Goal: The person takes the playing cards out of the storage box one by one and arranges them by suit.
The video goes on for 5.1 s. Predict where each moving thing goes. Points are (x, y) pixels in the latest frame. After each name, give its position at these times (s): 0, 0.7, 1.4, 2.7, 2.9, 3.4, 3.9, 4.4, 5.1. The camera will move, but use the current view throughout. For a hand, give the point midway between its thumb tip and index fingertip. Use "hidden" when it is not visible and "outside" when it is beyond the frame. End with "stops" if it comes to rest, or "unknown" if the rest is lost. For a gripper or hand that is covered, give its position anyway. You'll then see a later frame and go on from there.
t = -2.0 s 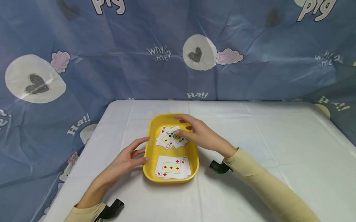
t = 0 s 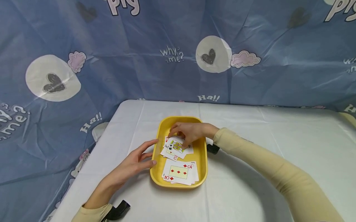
black king playing card: (177, 147) (173, 139) (186, 114) (222, 138) stops
two of diamonds playing card: (172, 154) (172, 154) (172, 154) (172, 154) (172, 154) (172, 154) (173, 149) (171, 148) (176, 131)
right hand: (171, 144) (167, 133) (187, 107) (219, 128) (211, 119) (174, 134) (171, 144) (169, 146) (171, 121)

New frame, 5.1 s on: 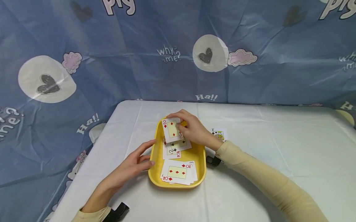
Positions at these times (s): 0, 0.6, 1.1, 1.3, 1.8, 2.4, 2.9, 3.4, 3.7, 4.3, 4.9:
two of diamonds playing card: (172, 130) (200, 113) (228, 123) (236, 129) (244, 139) stops
right hand: (168, 121) (199, 104) (225, 116) (232, 123) (241, 133) (240, 133) (226, 128) (202, 130) (188, 134) (174, 135) (171, 146)

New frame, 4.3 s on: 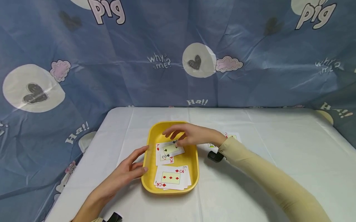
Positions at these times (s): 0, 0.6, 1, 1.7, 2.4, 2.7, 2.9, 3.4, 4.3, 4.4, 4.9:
two of clubs playing card: (171, 149) (170, 151) (169, 150) (168, 145) (166, 134) (165, 129) (165, 127) (169, 125) (193, 123) (194, 123) (207, 123)
right hand: (167, 140) (163, 151) (161, 151) (158, 140) (159, 126) (161, 120) (161, 118) (167, 116) (192, 114) (194, 114) (207, 115)

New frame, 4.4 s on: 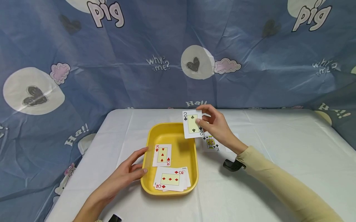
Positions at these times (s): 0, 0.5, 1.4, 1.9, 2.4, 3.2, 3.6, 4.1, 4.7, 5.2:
two of clubs playing card: (193, 124) (206, 124) (234, 126) (251, 130) (256, 139) (254, 143) stops
right hand: (193, 116) (206, 116) (234, 117) (249, 122) (253, 131) (251, 133) (237, 127) (217, 130) (186, 138) (165, 143)

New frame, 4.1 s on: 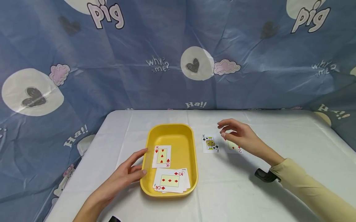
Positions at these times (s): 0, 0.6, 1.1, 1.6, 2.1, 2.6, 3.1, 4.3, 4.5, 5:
three of hearts playing card: (162, 156) (162, 156) (162, 156) (162, 156) (161, 156) (161, 155) (163, 142) (171, 131) (177, 130) (196, 129)
right hand: (216, 131) (186, 139) (164, 144) (159, 146) (158, 153) (157, 151) (157, 135) (169, 122) (176, 122) (194, 120)

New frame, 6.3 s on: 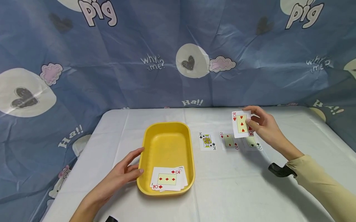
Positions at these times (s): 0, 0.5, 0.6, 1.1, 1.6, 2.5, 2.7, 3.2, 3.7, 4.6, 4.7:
three of hearts playing card: (242, 124) (262, 128) (265, 130) (272, 139) stops
three of diamonds playing card: (167, 179) (167, 179) (167, 179) (167, 179) (167, 179) (167, 179) (167, 179) (167, 179) (167, 179) (161, 166) (159, 163)
right hand: (240, 115) (260, 119) (264, 121) (268, 131) (265, 127) (217, 130) (204, 135) (173, 152) (154, 169) (152, 163) (152, 157)

